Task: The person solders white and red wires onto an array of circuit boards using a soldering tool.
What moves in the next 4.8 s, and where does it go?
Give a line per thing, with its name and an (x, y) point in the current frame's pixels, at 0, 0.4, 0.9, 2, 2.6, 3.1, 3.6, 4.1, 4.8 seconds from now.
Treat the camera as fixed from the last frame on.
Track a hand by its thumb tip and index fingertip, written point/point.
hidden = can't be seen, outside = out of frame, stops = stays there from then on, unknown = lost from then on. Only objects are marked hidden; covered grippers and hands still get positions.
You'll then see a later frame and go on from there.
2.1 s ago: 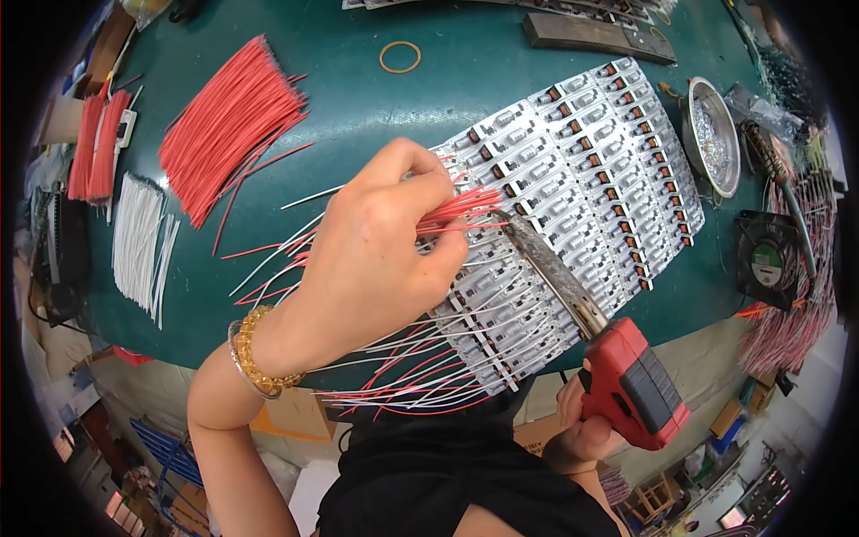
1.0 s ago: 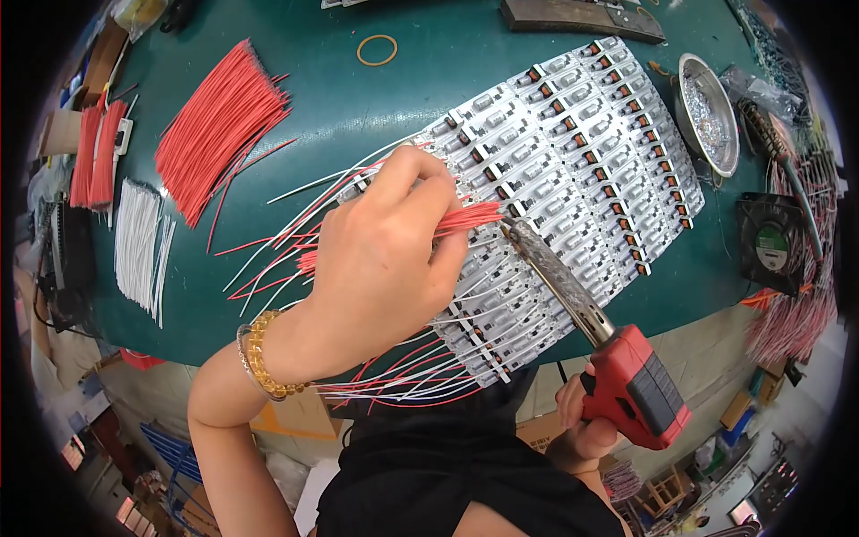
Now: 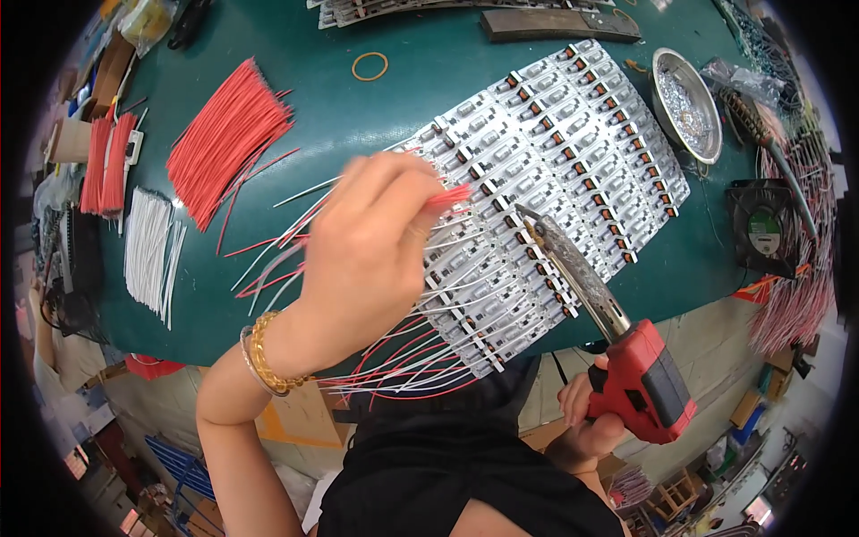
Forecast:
red and black soldering gun: (636, 362) (637, 378) (623, 374) (627, 385) (629, 386) (622, 377) (603, 362) (696, 387) (718, 339)
bunch of red wires: (443, 199) (459, 226) (459, 228) (476, 244) (476, 245) (474, 241) (471, 239) (472, 235) (479, 238)
left hand: (433, 207)/(432, 189) (449, 236)/(441, 231) (447, 236)/(442, 223) (462, 249)/(454, 245) (460, 250)/(455, 243) (456, 245)/(454, 241) (456, 245)/(454, 241) (457, 246)/(455, 232) (470, 250)/(463, 243)
right hand: (614, 436)/(593, 341) (615, 450)/(594, 356) (594, 435)/(585, 406) (609, 458)/(593, 361) (583, 444)/(574, 421) (585, 427)/(587, 366) (553, 412)/(565, 375) (649, 449)/(654, 365) (688, 393)/(688, 316)

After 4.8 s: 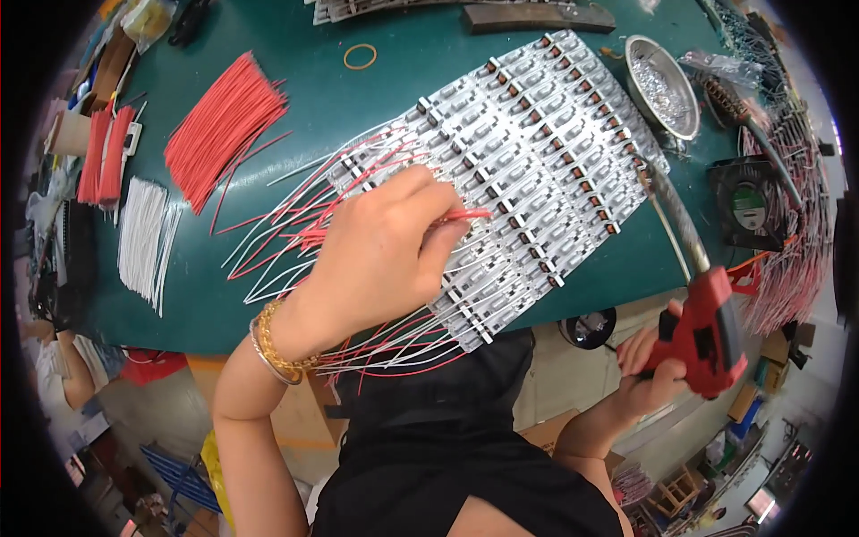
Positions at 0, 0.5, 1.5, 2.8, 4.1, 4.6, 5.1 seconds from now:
red and black soldering gun: (706, 311) (655, 363) (617, 368) (635, 387) (623, 394) (613, 388) (622, 383)
bunch of red wires: (459, 216) (417, 227) (466, 238) (473, 249) (478, 253) stops
left hand: (451, 228)/(444, 221) (407, 243)/(408, 226) (457, 242)/(448, 237) (473, 253)/(460, 247) (461, 258)/(458, 250) stops
right hand: (680, 365)/(673, 292) (632, 427)/(615, 342) (595, 427)/(570, 417) (618, 460)/(592, 361) (568, 428)/(571, 419) (552, 418)/(551, 408) (580, 450)/(582, 370)

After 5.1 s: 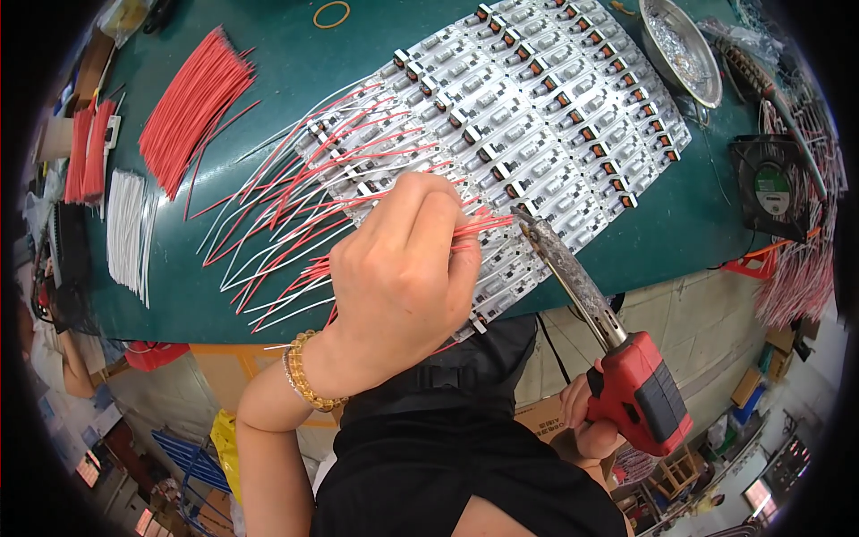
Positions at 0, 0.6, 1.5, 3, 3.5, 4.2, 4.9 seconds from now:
red and black soldering gun: (634, 373) (632, 384) (641, 388) (632, 404) (619, 406) (649, 403) (620, 413)
bunch of red wires: (475, 228) (482, 250) (480, 249) (506, 275) (503, 272) (471, 266) (510, 291)
left hand: (454, 230)/(452, 219) (466, 247)/(462, 246) (465, 250)/(459, 250) (490, 269)/(484, 273) (490, 270)/(484, 273) (470, 253)/(470, 250) (496, 285)/(500, 283)
right hand: (585, 446)/(591, 355) (611, 452)/(585, 390) (611, 456)/(597, 366) (612, 471)/(592, 399) (575, 455)/(576, 427) (621, 467)/(610, 373) (577, 430)/(575, 423)

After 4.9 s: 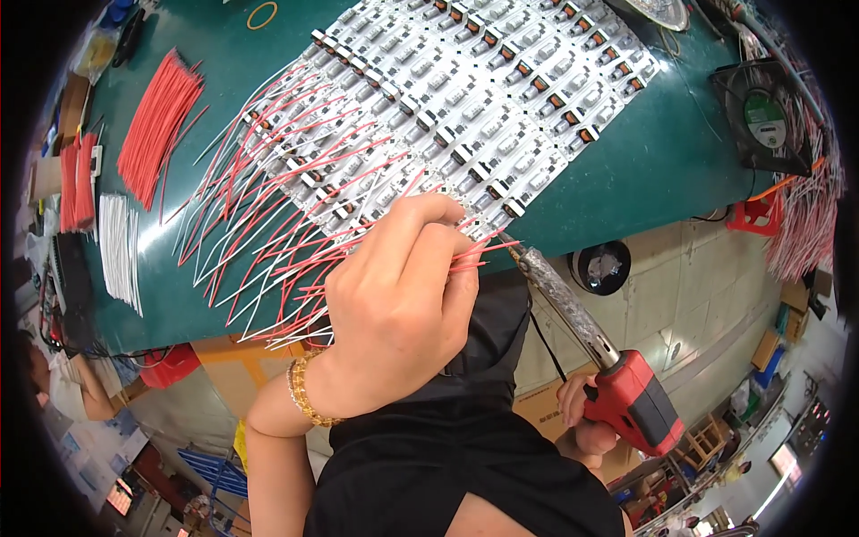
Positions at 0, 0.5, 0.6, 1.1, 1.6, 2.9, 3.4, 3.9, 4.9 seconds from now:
red and black soldering gun: (627, 387) (630, 391) (631, 389) (670, 373) (665, 358) (634, 363) (642, 360) (658, 360) (640, 363)
bunch of red wires: (470, 255) (472, 256) (473, 256) (452, 279) (436, 238) (517, 202) (520, 201) (518, 171) (516, 188)
left hand: (456, 250)/(455, 246) (461, 254)/(452, 248) (462, 254)/(453, 249) (425, 262)/(428, 254) (443, 181)/(440, 183) (499, 203)/(494, 203) (500, 202)/(495, 202) (492, 169)/(492, 169) (489, 190)/(487, 189)
right hand: (578, 409)/(579, 400) (588, 450)/(571, 410) (596, 444)/(572, 408) (634, 441)/(625, 339) (642, 422)/(618, 332) (587, 418)/(603, 336) (620, 421)/(598, 337) (631, 427)/(613, 328) (591, 392)/(574, 366)

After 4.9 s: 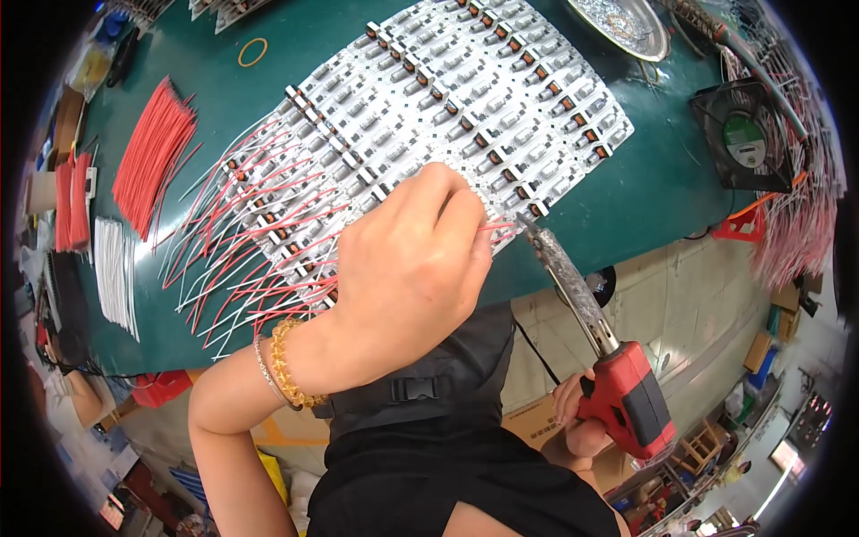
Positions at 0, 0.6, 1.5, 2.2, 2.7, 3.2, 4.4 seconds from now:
red and black soldering gun: (623, 381) (642, 369) (622, 373) (628, 368) (624, 367) (762, 292) (729, 243)
left hand: (469, 228)/(466, 229) (455, 204)/(461, 196) (461, 211)/(464, 209) (465, 210)/(467, 208) (465, 208)/(464, 206) (463, 218)/(464, 212) (183, 169)/(187, 150)
right hand: (574, 411)/(559, 386) (617, 438)/(593, 347) (569, 392)/(558, 382) (603, 423)/(591, 343) (582, 429)/(588, 349) (713, 309)/(720, 235) (702, 295)/(706, 258)

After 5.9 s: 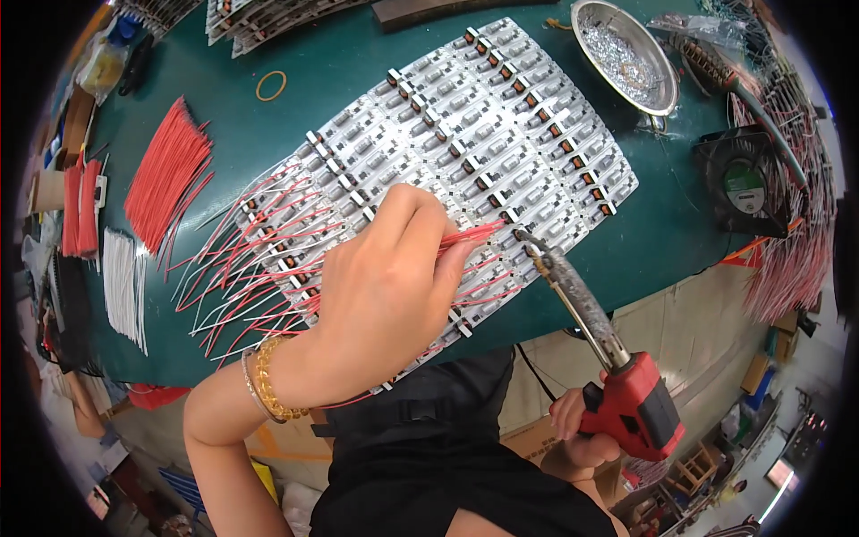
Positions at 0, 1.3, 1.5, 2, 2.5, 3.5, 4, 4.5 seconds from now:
red and black soldering gun: (634, 389) (623, 388) (617, 379) (615, 389) (633, 377) (628, 382) (635, 361) (627, 356)
bunch of red wires: (464, 236) (451, 227) (453, 229) (466, 227) (481, 204) (460, 214) (429, 180) (443, 192)
left hand: (463, 254)/(443, 239) (446, 244)/(433, 236) (441, 239)/(429, 236) (442, 240)/(435, 232) (437, 230)/(430, 220) (431, 224)/(426, 220) (423, 196)/(421, 188) (430, 200)/(415, 195)
right hand: (611, 457)/(595, 365) (591, 453)/(582, 365) (582, 441)/(568, 379) (554, 429)/(564, 414) (610, 442)/(589, 356) (567, 432)/(568, 384) (608, 434)/(589, 336) (606, 418)/(576, 365)

